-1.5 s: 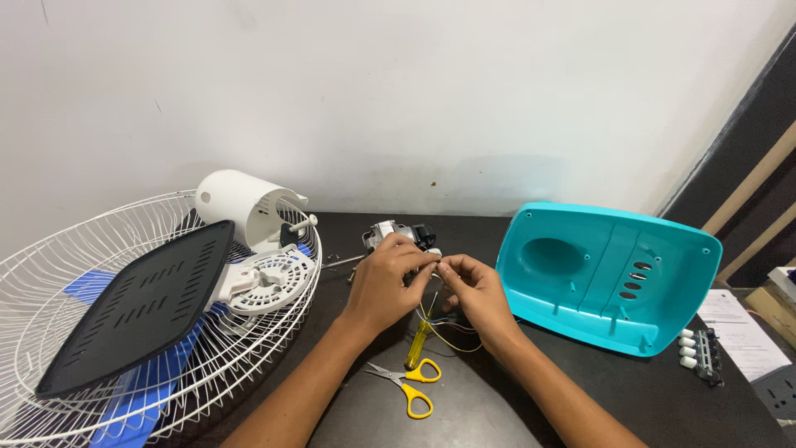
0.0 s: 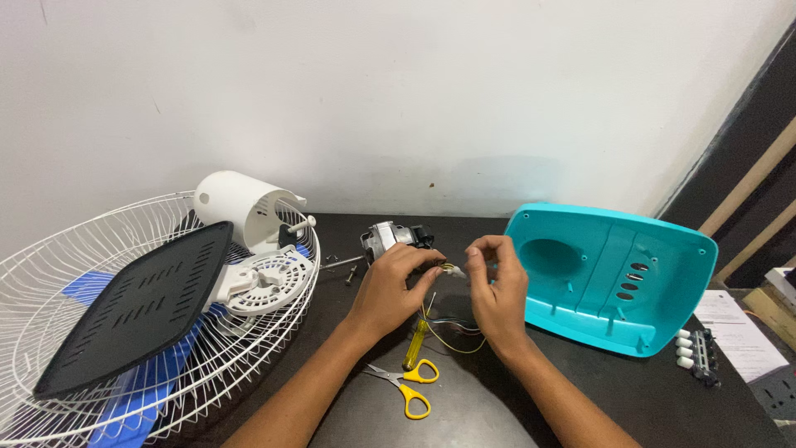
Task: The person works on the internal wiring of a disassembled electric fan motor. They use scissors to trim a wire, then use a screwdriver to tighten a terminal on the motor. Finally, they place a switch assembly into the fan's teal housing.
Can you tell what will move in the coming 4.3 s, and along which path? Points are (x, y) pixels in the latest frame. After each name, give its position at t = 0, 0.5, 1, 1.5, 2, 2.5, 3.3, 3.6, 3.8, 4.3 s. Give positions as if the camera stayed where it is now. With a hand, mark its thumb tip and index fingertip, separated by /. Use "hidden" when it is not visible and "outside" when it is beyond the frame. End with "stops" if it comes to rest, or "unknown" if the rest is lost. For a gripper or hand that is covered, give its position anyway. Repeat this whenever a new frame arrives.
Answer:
right hand: (471, 249)/(473, 250) (458, 253)/(464, 246) (444, 268)/(440, 254) (445, 268)/(445, 259) (447, 273)/(436, 260) (445, 273)/(435, 257) (440, 272)/(437, 254) (443, 273)/(436, 256) (443, 272)/(435, 255) (436, 278)/(433, 263)

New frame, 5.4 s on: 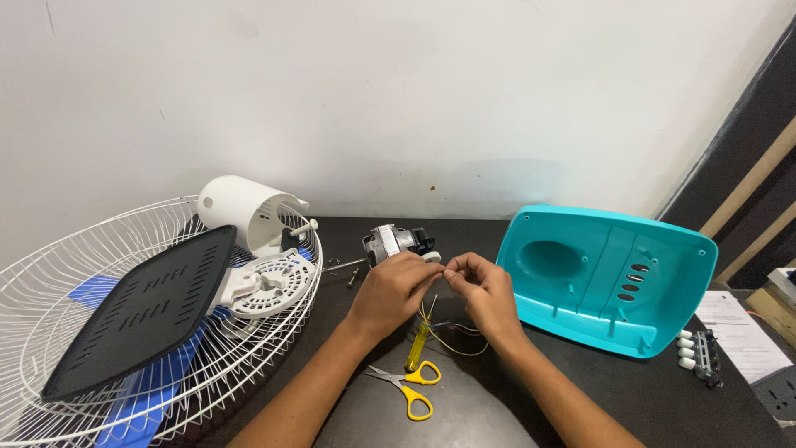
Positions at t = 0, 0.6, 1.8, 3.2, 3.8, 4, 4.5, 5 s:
metal fan motor: (396, 240) (396, 240) (382, 257) (363, 263) stops
bundle of coloured motor wires: (438, 311) (436, 307) (416, 294) (461, 352) (454, 354) (454, 354) (460, 361) (471, 361)
yellow-handled scissors: (407, 385) (407, 385) (407, 385) (395, 401) (446, 404) (460, 405) stops
left hand: (434, 280)/(437, 268) (432, 269)/(434, 255) (403, 244)/(398, 224) (445, 303)/(448, 280) (441, 283)/(437, 274) (425, 263)/(425, 255) (448, 293)/(435, 282) (480, 399)/(452, 352)
right hand: (450, 275)/(450, 281) (463, 259)/(468, 250) (417, 311)/(422, 300) (391, 430)/(399, 397) (441, 433)/(444, 400) (460, 429)/(459, 396) (501, 377)/(493, 348) (496, 370)/(494, 353)

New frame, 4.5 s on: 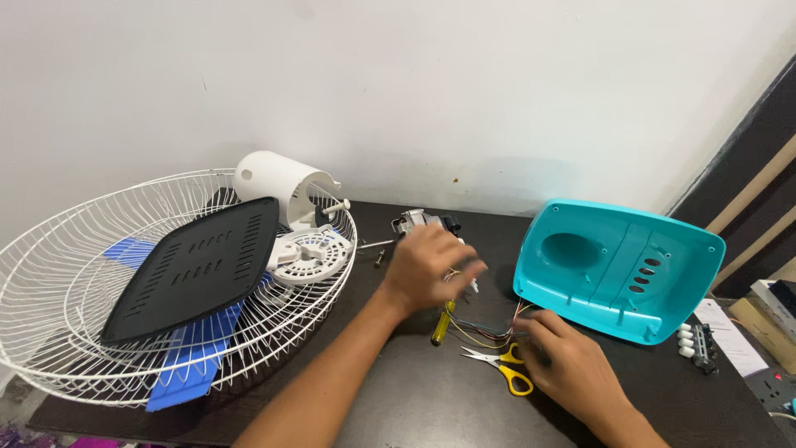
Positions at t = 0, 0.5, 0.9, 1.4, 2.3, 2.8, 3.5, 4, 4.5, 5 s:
metal fan motor: (422, 224) (422, 224) (422, 224) (422, 224) (421, 233) (430, 231) (439, 236) (458, 237) (464, 226) (458, 226)
bundle of coloured motor wires: (485, 331) (493, 332) (524, 304) (512, 255) (463, 224) (462, 242) (464, 242) (473, 248) (475, 252) (469, 248)
left hand: (480, 268)/(467, 258) (502, 366)/(474, 326) (515, 312)/(496, 304) (480, 260)/(466, 249) (451, 247)/(421, 217) (440, 252)/(414, 206) (440, 267)/(429, 211) (455, 271)/(455, 215) (455, 249)/(470, 232) (458, 259)/(452, 222)
right hand: (520, 349)/(513, 323) (513, 345)/(511, 330) (545, 325)/(542, 315) (582, 288)/(558, 305) (476, 260)/(482, 262) (466, 272)/(472, 278) (468, 271)/(464, 274) (476, 265)/(471, 265) (474, 268)/(473, 272) (473, 266)/(475, 259)

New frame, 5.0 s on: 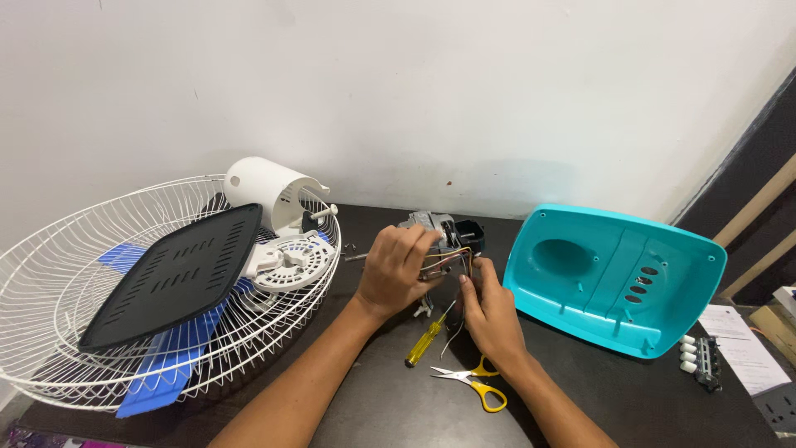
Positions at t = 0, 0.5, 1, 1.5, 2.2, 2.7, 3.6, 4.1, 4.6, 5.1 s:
metal fan motor: (435, 238) (423, 244) (418, 246) (423, 246) (422, 242) stops
bundle of coloured motor wires: (458, 258) (453, 251) (449, 253) (452, 258) (446, 260) (433, 262) (425, 251) (422, 247) stops
yellow screwdriver: (428, 337) (428, 337) (428, 337) (428, 337) (428, 337) (428, 337) (474, 297) (476, 273) (467, 277) (465, 272)
left hand: (446, 270)/(436, 232) (438, 265)/(411, 219) (432, 266)/(405, 225) (434, 272)/(414, 221) (419, 274)/(423, 221) (389, 243)/(404, 217) (372, 234)/(391, 230) (384, 237)/(396, 228) (372, 219)/(390, 219) (382, 233)/(387, 217)
right hand: (461, 277)/(465, 269) (460, 279)/(461, 267) (458, 281)/(460, 269) (455, 286)/(463, 266) (447, 288)/(454, 276) (451, 282)/(464, 263) (470, 302)/(483, 294) (477, 284)/(482, 272) (471, 288)/(472, 273) (468, 283)/(470, 268)

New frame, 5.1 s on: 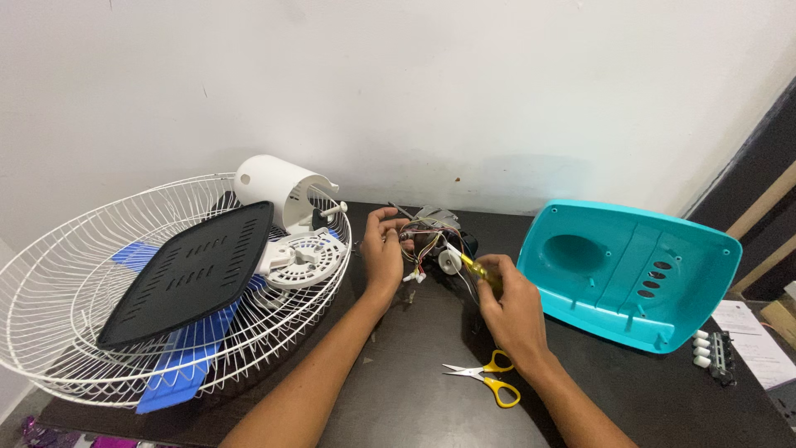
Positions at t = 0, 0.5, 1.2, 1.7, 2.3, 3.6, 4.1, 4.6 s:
bundle of coloured motor wires: (429, 243) (431, 249) (450, 268) (454, 270) (460, 273) (472, 264) (466, 282) (466, 282)
yellow screwdriver: (475, 268) (469, 286) (487, 281) (487, 284) (484, 288) (505, 273) (454, 312) (482, 288)
left hand: (391, 229)/(397, 214) (393, 242)/(400, 231) (407, 243)/(407, 227) (430, 253)/(422, 211) (447, 263)/(425, 213) (428, 250)/(396, 209) (428, 248)/(395, 208) (432, 256)/(400, 212)
right hand: (479, 278)/(480, 264) (470, 298)/(480, 286) (482, 291)/(497, 287) (482, 292)/(496, 287) (478, 296)/(494, 290) (511, 278)/(518, 277) (463, 323)/(467, 311) (482, 298)/(489, 285)

